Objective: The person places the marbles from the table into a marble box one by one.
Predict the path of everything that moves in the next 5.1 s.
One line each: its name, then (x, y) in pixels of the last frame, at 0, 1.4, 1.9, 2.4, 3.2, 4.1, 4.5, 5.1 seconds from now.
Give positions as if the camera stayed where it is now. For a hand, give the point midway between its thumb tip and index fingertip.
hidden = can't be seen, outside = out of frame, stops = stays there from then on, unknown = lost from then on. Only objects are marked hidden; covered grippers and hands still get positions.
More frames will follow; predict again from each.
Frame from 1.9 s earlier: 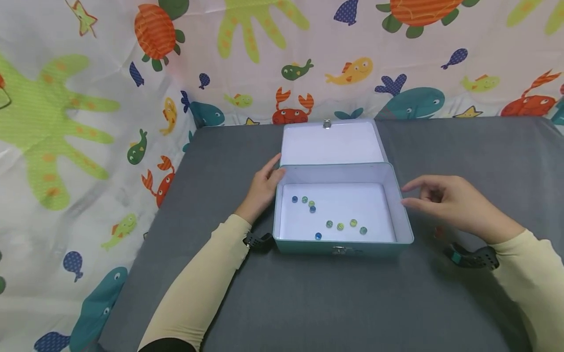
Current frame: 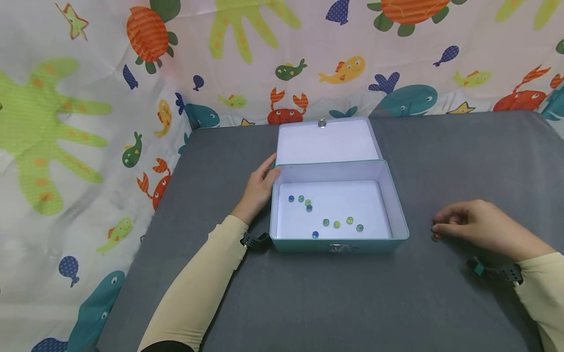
reddish glass marble: (434, 223) (412, 196) (403, 168) (385, 157) (338, 153) (290, 173) (295, 180) (300, 195)
right hand: (431, 226) (416, 201) (407, 174) (391, 163) (349, 161) (306, 179) (307, 188) (312, 199)

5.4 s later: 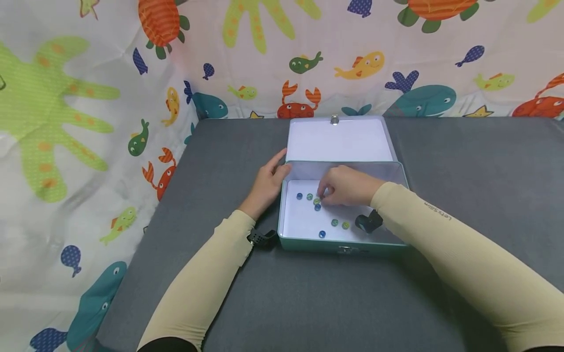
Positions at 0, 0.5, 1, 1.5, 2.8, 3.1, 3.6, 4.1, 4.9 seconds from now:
reddish glass marble: (320, 199) (327, 209) (336, 221) stops
right hand: (321, 200) (320, 194) (321, 187) (324, 180) (360, 178) (369, 180) (392, 190) (409, 196) (438, 215)

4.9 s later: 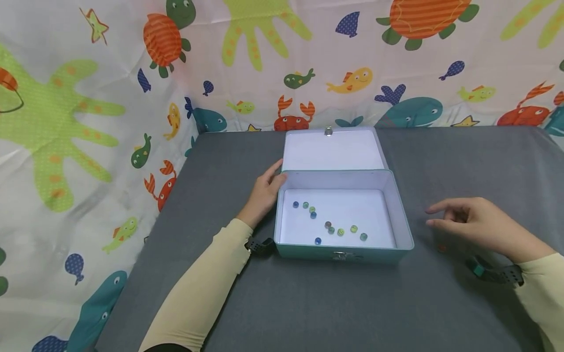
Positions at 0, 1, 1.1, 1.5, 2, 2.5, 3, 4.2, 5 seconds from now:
reddish glass marble: (442, 247) (442, 247) (441, 246) (435, 231) (417, 213) (402, 194) (377, 182) (336, 170) (322, 198)
right hand: (428, 219) (439, 248) (439, 248) (434, 235) (419, 218) (405, 198) (379, 188) (338, 176) (323, 202)

